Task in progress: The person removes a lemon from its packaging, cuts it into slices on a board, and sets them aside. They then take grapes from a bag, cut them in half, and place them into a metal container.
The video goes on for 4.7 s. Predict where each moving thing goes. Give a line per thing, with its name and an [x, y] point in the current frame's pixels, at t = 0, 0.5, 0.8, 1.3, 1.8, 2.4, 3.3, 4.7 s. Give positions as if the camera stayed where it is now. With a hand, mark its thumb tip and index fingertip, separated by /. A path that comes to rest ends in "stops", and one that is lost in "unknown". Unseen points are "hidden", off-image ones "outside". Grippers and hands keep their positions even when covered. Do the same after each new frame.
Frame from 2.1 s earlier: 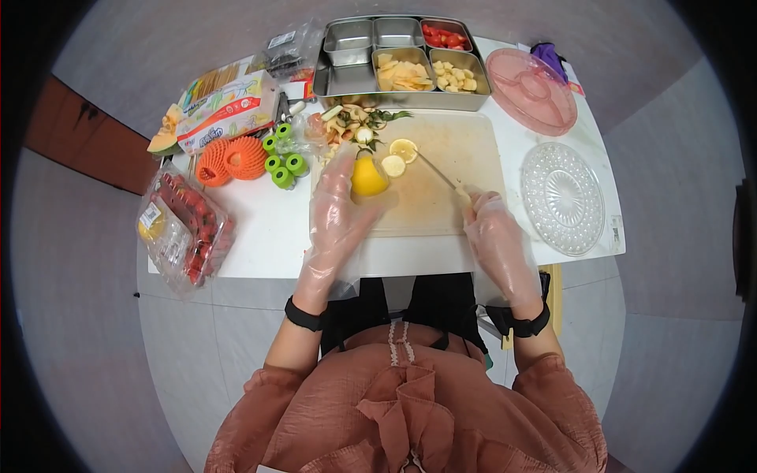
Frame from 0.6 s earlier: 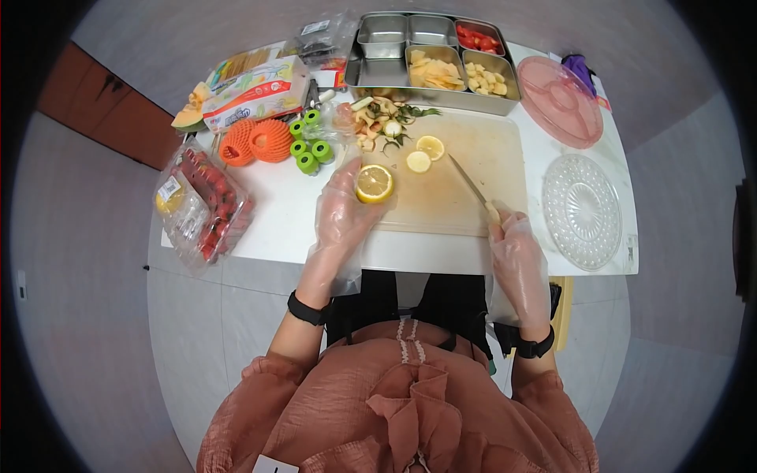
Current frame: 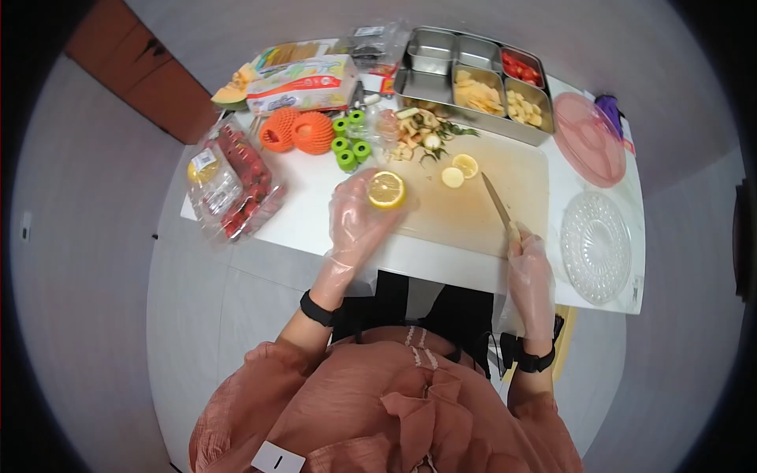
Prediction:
large cut lemon: [386, 190] [319, 173] [319, 161] stops
lemon end piece: [452, 177] [452, 177] [452, 177] [452, 177] [452, 177] [453, 177] [432, 151] hidden
knife with cream handle: [507, 222] [507, 221] [508, 221] [508, 222] [512, 221] [522, 199] stops
left hand: [400, 211]/[379, 174] [338, 183]/[306, 162] [332, 169]/[306, 156] [334, 178]/[304, 162] [335, 199]/[307, 168] [449, 198]/[449, 161] [418, 147]/[438, 141] [472, 181]/[475, 154]
right hand: [515, 240]/[518, 231] [517, 241]/[518, 229] [517, 239]/[519, 228] [517, 238]/[521, 236] [520, 243]/[523, 239] [524, 217]/[529, 210] stops

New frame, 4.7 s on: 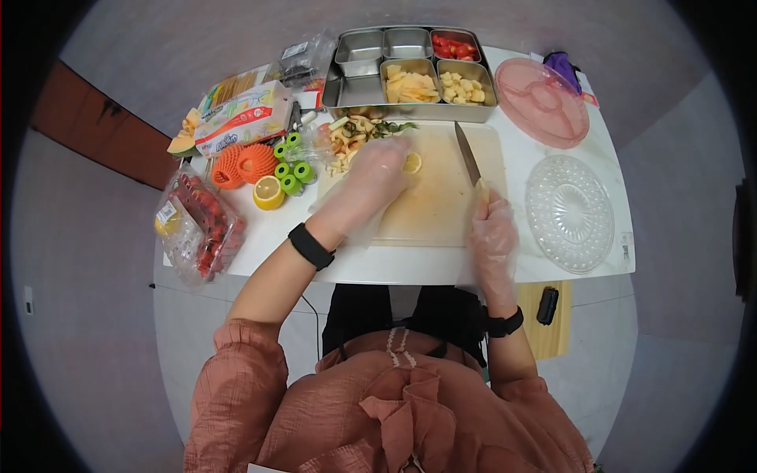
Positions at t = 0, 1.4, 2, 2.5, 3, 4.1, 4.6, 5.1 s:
round lemon slice: [409, 162] [394, 150] stops
knife with cream handle: [478, 181] [471, 182] [467, 187] [469, 186] [462, 173] stops
clear bag of dark grapes: [300, 66] [300, 66] [300, 66] [300, 66] [306, 61] [294, 39] [302, 9] [331, 123]
clear plastic box with label: [304, 59] [304, 59] [315, 48] [281, 45] [301, 63] stops
left hand: [415, 176]/[412, 147] [282, 90]/[267, 90] [316, 63]/[313, 44] [262, 31]/[265, 22] [283, 52]/[289, 28] [278, 20]/[277, 19] outside [254, 82]/[267, 39]
right hand: [481, 202]/[486, 192] [481, 205]/[483, 198] [475, 206]/[476, 192] [472, 208]/[477, 184] [472, 198]/[477, 166] [471, 208]/[480, 185] [478, 220]/[490, 199] [488, 256]/[497, 238]

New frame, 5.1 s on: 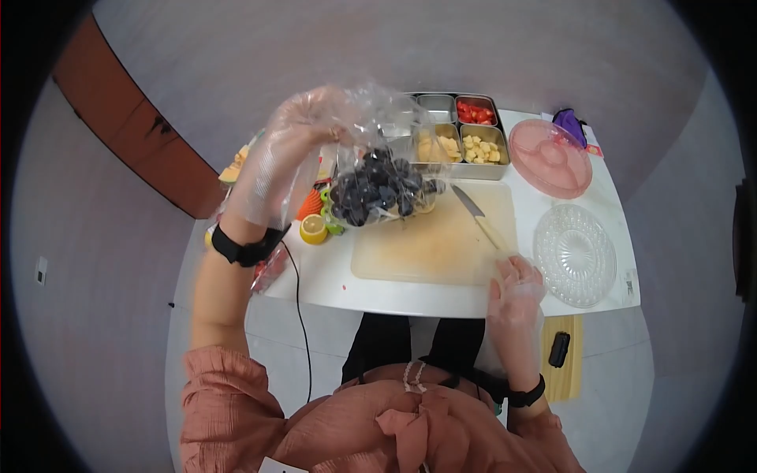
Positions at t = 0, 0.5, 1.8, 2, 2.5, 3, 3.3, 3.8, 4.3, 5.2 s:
clear bag of dark grapes: [381, 171] [366, 234] [366, 240] [373, 238] [364, 236] [366, 233] [369, 232] [372, 243] [363, 240] [358, 242]
left hand: [334, 133]/[343, 104] [355, 220]/[350, 206] [356, 222]/[352, 204] [343, 218]/[343, 201] [344, 239]/[350, 202] [334, 249]/[339, 200] [339, 254]/[345, 198] [335, 255]/[343, 201] [339, 250]/[340, 198] [339, 240]/[333, 193]
right hand: [497, 284]/[504, 269] [470, 291]/[473, 274] [394, 262]/[386, 251] [400, 278]/[396, 274] [403, 267]/[377, 239] [394, 288]/[393, 281] [374, 306]/[354, 288] [399, 304]/[392, 293] [389, 247]/[381, 230] [373, 238]/[372, 236]

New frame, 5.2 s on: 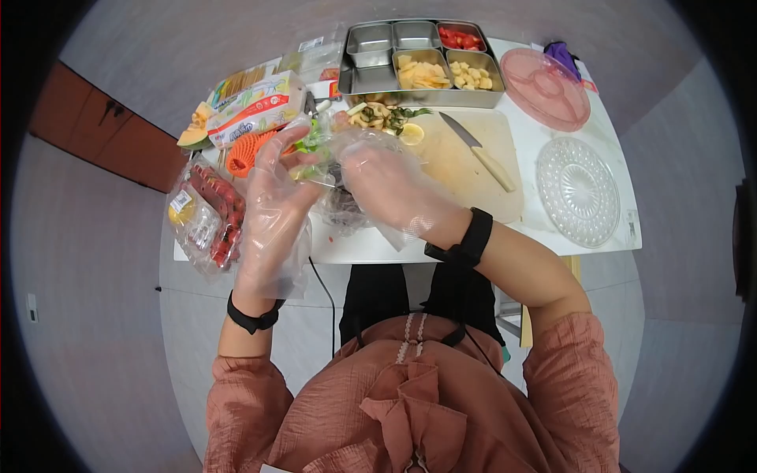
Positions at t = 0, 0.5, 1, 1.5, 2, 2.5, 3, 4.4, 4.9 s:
clear bag of dark grapes: [345, 187] [348, 188] [354, 187] [360, 188] [359, 190] [361, 191] [367, 187] [387, 156] [369, 159]
left hand: [321, 187]/[306, 131] [321, 183]/[306, 125] [327, 181]/[316, 127] [331, 177]/[326, 126] [329, 176]/[324, 124] [338, 172]/[331, 122] [343, 172]/[336, 120] [370, 222]/[374, 155] [355, 226]/[376, 194]
right hand: [359, 179]/[357, 177] [357, 179]/[353, 168] [355, 169]/[352, 157] [357, 170]/[352, 162] [354, 170]/[350, 160] [363, 156]/[356, 159] [378, 169]/[368, 161] [460, 187]/[452, 163] [485, 190]/[470, 165]

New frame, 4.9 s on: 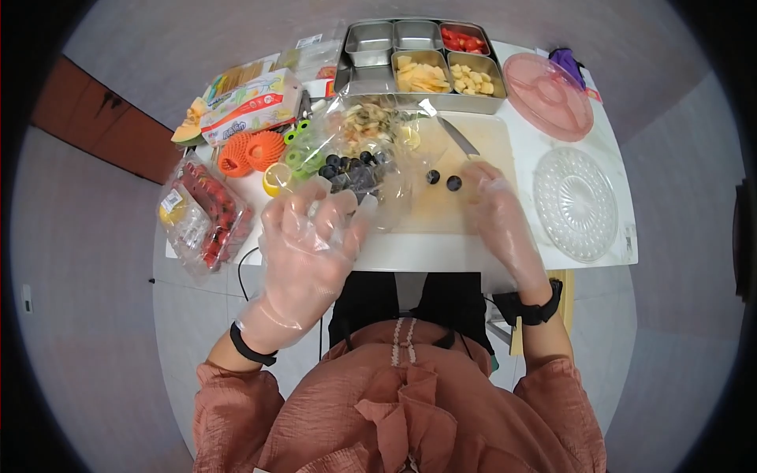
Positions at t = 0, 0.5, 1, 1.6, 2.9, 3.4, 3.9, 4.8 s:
clear bag of dark grapes: [358, 169] [344, 178] [350, 186] [353, 187] [360, 186] [351, 183] [346, 182] [350, 178]
left hand: [342, 239]/[363, 207] [360, 266]/[370, 257] [365, 276]/[381, 258] [371, 279]/[392, 256] [363, 263]/[395, 232] [348, 260]/[380, 240] [346, 264]/[371, 233] [345, 225]/[352, 201]
right hand: [480, 202]/[465, 175] [412, 220]/[373, 204] [407, 209]/[384, 177] [408, 197]/[406, 191] [384, 180]/[390, 178] [376, 165]/[378, 155] [364, 164]/[368, 151] [368, 164]/[365, 157]

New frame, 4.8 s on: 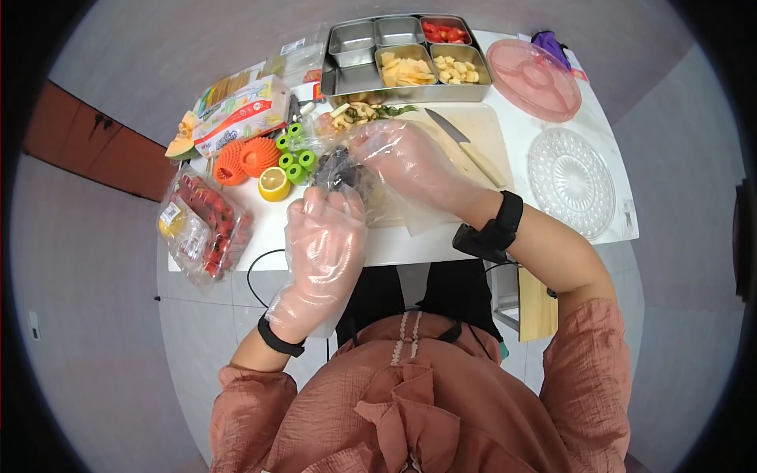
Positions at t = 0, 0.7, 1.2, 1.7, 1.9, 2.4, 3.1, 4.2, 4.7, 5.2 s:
clear bag of dark grapes: [343, 174] [352, 176] [350, 185] [343, 183] [341, 181] [352, 182] [349, 193] [344, 192] [359, 188] [351, 198]
small cluster of dark grapes: hidden hidden [354, 176] [342, 172] [341, 165] [366, 181] [471, 129] [433, 149] stops
left hand: [342, 221]/[347, 197] [367, 237]/[374, 224] [331, 244]/[354, 225] [342, 235]/[351, 207] [349, 231]/[359, 198] [351, 249]/[379, 222] [358, 257]/[375, 242] [359, 265]/[373, 250] [369, 253]/[358, 217] [345, 259]/[325, 242]
right hand: [359, 159]/[355, 153] [371, 159]/[364, 156] [374, 171]/[374, 173] [354, 163]/[355, 167] [350, 161]/[354, 155] [379, 168]/[386, 171] [499, 129]/[497, 134] [389, 219]/[382, 216] [407, 219]/[410, 217] [378, 198]/[385, 196]

